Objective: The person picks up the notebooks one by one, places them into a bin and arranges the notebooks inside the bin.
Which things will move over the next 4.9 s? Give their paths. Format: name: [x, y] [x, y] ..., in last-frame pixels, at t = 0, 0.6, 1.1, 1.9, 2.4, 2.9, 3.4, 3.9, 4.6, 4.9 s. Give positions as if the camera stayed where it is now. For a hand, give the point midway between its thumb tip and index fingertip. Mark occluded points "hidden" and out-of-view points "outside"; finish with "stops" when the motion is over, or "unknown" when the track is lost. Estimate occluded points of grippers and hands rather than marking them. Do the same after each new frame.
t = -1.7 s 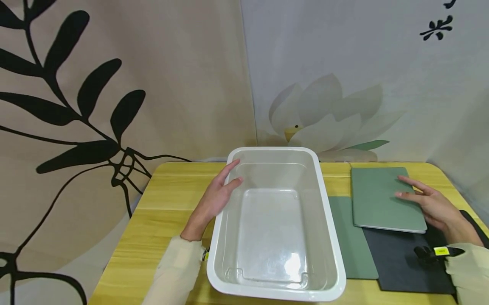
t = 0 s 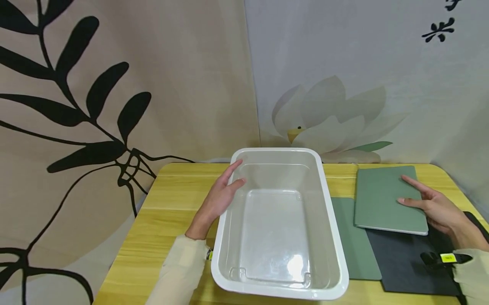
green notebook: [390, 199] [387, 198] [391, 196] [391, 191] [393, 187] [392, 182] [391, 179] [386, 176] [370, 177] [360, 179]
right hand: [395, 185] [393, 184] [398, 181] [400, 176] [405, 172] [404, 167] [404, 164] [398, 160] [381, 159] [370, 160]

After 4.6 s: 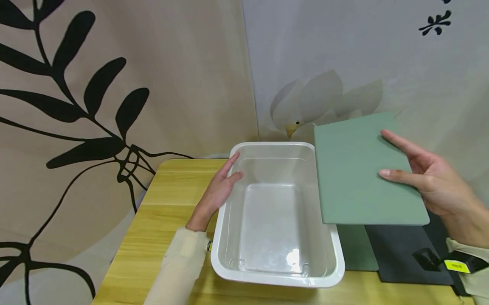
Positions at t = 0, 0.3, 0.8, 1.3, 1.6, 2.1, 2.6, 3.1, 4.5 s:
green notebook: [367, 170] [357, 172] [346, 174] [331, 177] [323, 178] [316, 177] [308, 177] [303, 177] [278, 185]
right hand: [377, 153] [367, 154] [355, 155] [338, 155] [328, 156] [320, 155] [311, 154] [304, 154] [279, 161]

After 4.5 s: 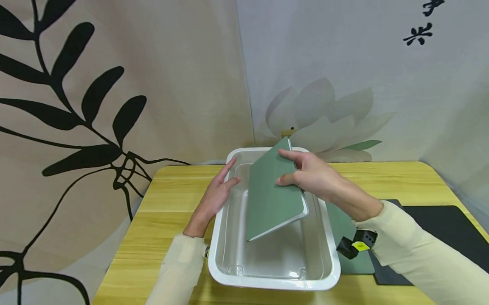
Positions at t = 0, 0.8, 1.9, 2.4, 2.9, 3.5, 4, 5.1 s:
green notebook: [272, 189] [261, 191] [252, 194] [252, 197] [252, 200] [253, 203] [254, 206] [254, 213]
right hand: [273, 165] [261, 168] [252, 172] [250, 175] [248, 178] [248, 182] [247, 187] [244, 194]

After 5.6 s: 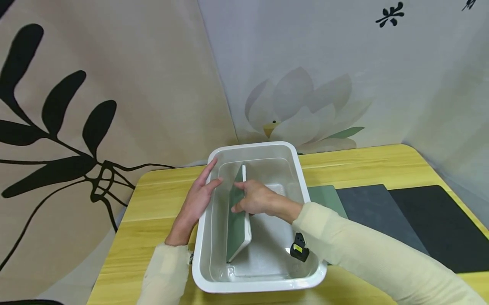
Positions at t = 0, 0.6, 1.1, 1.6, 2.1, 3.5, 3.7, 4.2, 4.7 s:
right hand: [229, 197] [228, 199] [227, 202] [226, 200] [229, 200] [235, 198] stops

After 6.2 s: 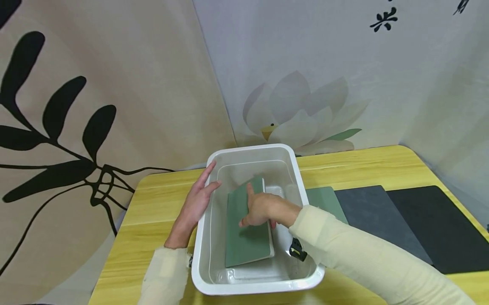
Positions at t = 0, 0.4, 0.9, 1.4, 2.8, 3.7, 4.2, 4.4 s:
right hand: [240, 202] [240, 203] [241, 204] [242, 205] [236, 201] [236, 184] [258, 176] [263, 175]

